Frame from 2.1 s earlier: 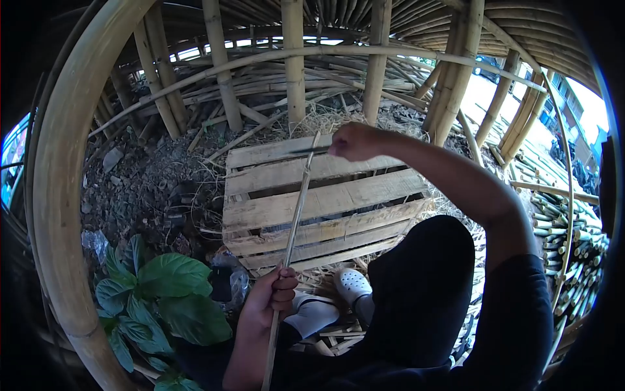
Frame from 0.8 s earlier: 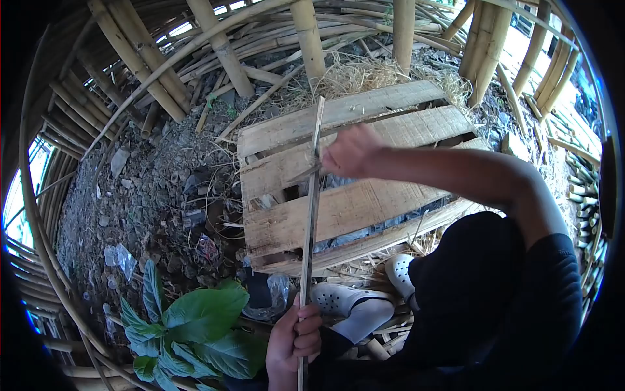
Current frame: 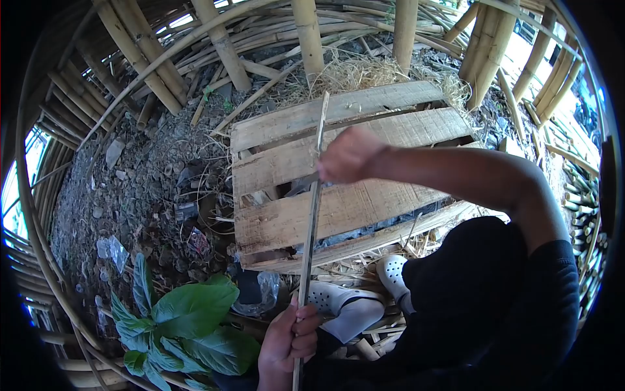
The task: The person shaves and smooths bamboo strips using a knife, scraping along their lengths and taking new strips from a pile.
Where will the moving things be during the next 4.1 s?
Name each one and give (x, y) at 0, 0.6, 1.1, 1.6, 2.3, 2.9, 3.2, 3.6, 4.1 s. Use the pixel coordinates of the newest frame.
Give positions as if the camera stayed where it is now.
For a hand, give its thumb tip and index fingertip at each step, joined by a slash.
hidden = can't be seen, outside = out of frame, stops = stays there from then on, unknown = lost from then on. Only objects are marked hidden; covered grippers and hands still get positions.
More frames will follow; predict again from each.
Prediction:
knife with pink handle: (315, 176) (307, 188) (322, 208) (280, 221) (283, 226) (283, 222) (287, 196) (285, 221) (295, 204)
thin bamboo strip: (310, 238) (336, 241) (314, 250) (293, 252) (288, 268) (281, 274) stops
left hand: (291, 299)/(295, 314) (311, 303)/(320, 327) (294, 304)/(313, 326) (281, 293)/(296, 307) (282, 292)/(292, 306) (272, 295)/(288, 307) unknown
right hand: (327, 165)/(348, 162) (313, 200)/(341, 189) (326, 223)/(318, 218) (297, 240)/(301, 226) (291, 217)/(322, 217) (294, 221)/(320, 220) (297, 193)/(319, 194) (290, 210)/(318, 208) (301, 197)/(325, 195)

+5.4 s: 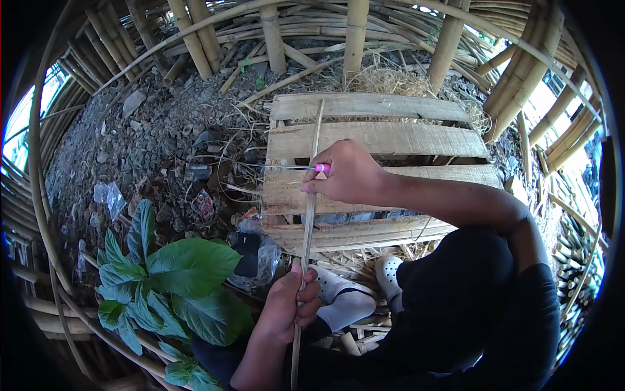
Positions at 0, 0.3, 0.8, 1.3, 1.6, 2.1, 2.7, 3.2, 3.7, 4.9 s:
knife with pink handle: (312, 168) (333, 128) (363, 113) (364, 94) (317, 198) (305, 224) (314, 229) (318, 164) (328, 154) (334, 137)
right hand: (311, 186)/(315, 181) (316, 154)/(321, 151) (369, 150)/(365, 143) (355, 91)/(362, 111) (322, 201)/(349, 195) (317, 222)/(334, 209) (321, 219)/(339, 206) (319, 188)/(340, 181) (330, 166)/(353, 167) (331, 144)/(359, 150)

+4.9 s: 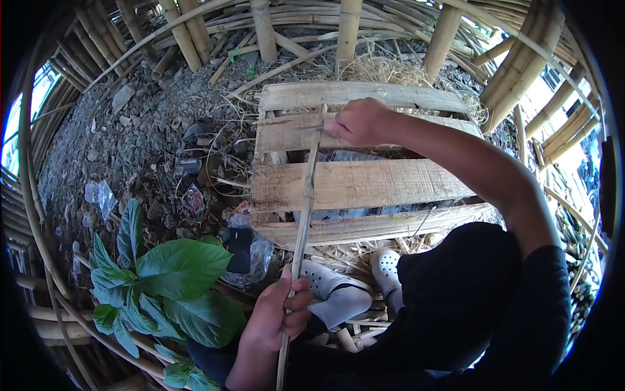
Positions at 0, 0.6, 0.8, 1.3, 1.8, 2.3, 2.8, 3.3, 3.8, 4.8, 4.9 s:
knife with pink handle: (326, 128) (324, 142) (330, 115) (338, 101) (343, 93) (300, 228) (338, 160) (483, 55) (516, 178) (471, 290) (473, 294)
thin bamboo strip: (302, 238) (307, 238) (306, 239) (306, 242) (284, 249) (299, 250) (322, 222) (375, 159) (494, 126) (471, 217) (471, 217)
left hand: (285, 271)/(296, 290) (287, 272)/(298, 291) (287, 272)/(297, 290) (288, 268)/(298, 286) (269, 276)/(280, 294) (284, 271)/(295, 286) (303, 271)/(320, 282) (261, 265)/(297, 272) (271, 245)/(288, 244) (400, 218)/(399, 232) (413, 219)/(411, 233)
right hand: (324, 136)/(353, 141) (328, 131)/(354, 133) (333, 120)/(356, 123) (341, 103)/(363, 106) (335, 97)/(353, 99) (313, 226)/(311, 215) (349, 143)/(338, 145) (483, 59)/(481, 49) (513, 177)/(514, 179) (470, 291)/(473, 295) (474, 294)/(476, 297)

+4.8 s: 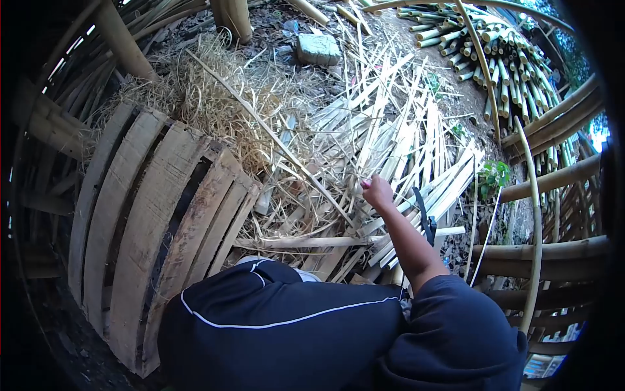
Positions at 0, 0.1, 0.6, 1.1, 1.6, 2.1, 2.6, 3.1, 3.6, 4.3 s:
knife with pink handle: (364, 184) (371, 185) (413, 185) (428, 194) (438, 174) (423, 144) (373, 93) (294, 65) (138, 167) (50, 303)
flat pale bamboo strip: hidden hidden (420, 198) (420, 198) (425, 187) (396, 153) (354, 105) (287, 74) (139, 179) (101, 268)
left hand: (166, 299)/(191, 289) (174, 285)/(201, 277) (207, 236)/(238, 235) (209, 225)/(240, 224) (207, 222)/(240, 220) (198, 226)/(234, 221) (186, 237)/(205, 207) (176, 284)/(162, 267) (179, 368)/(180, 371) (188, 382)/(194, 371)
right hand: (364, 187)/(373, 184) (372, 185)/(379, 183) (415, 191)/(419, 194) (427, 199)/(431, 200) (432, 172)/(429, 179) (414, 143)/(413, 148) (360, 96)/(359, 103) (270, 80)/(265, 88) (135, 193)/(158, 200) (57, 319)/(61, 297)

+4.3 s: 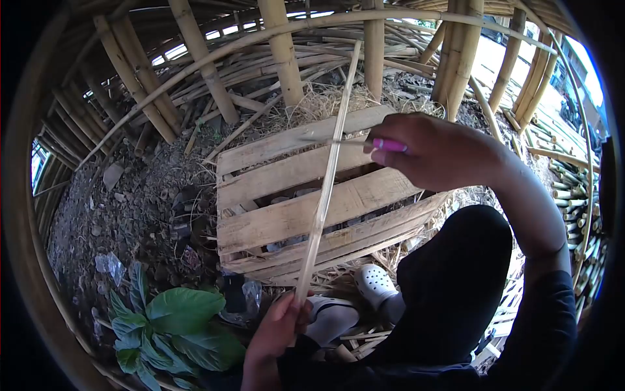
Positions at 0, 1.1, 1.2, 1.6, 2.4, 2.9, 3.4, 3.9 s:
knife with pink handle: (371, 144) (308, 229) (307, 228) (293, 273) (514, 345) (458, 374) (485, 332) (470, 341)
flat pale bamboo strip: (329, 176) (313, 204) (310, 207) (304, 225) (392, 150) (436, 127) (389, 157) (332, 187)
left hand: (298, 299)/(309, 297) (287, 285)/(297, 307) (282, 294)/(292, 317) (275, 298)/(294, 315) (319, 309)/(355, 323) (373, 330)/(373, 370) (322, 311)/(350, 323) (276, 309)/(299, 315)
right hand: (380, 155)/(385, 154) (319, 231)/(311, 229) (317, 230)/(307, 228) (308, 270)/(296, 262) (509, 344)/(506, 348) (455, 377)/(458, 374) (486, 332)/(482, 335) (472, 343)/(474, 344)

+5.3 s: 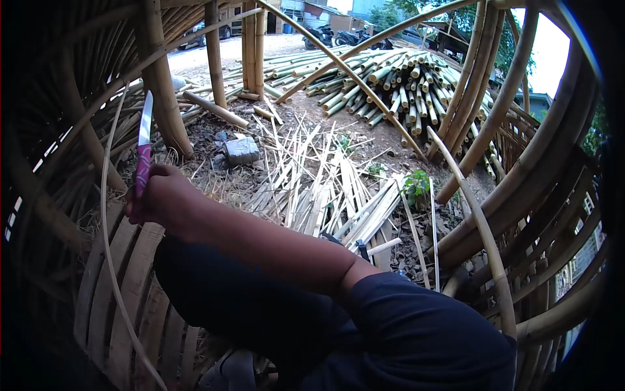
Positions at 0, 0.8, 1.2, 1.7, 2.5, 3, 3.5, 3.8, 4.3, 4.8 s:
knife with pink handle: (145, 149) (63, 317) (107, 340) (125, 360) (138, 380) (127, 358) (122, 353) (127, 358) (125, 358) (111, 339)
flat pale bamboo strip: (105, 235) (92, 290) (110, 331) (112, 348) (117, 362) (116, 360) (116, 360) (115, 359) (117, 362) (118, 364)
left hand: outside outside/(157, 390) outside outside outside stops
right hand: (157, 186)/(151, 176) (91, 336)/(89, 330) (111, 332)/(112, 328) (129, 358)/(131, 351) (124, 361)/(135, 354) (113, 344)/(127, 335) (116, 345)/(126, 334) (115, 343)/(124, 333) (117, 349)/(128, 340) (116, 341)/(124, 331)

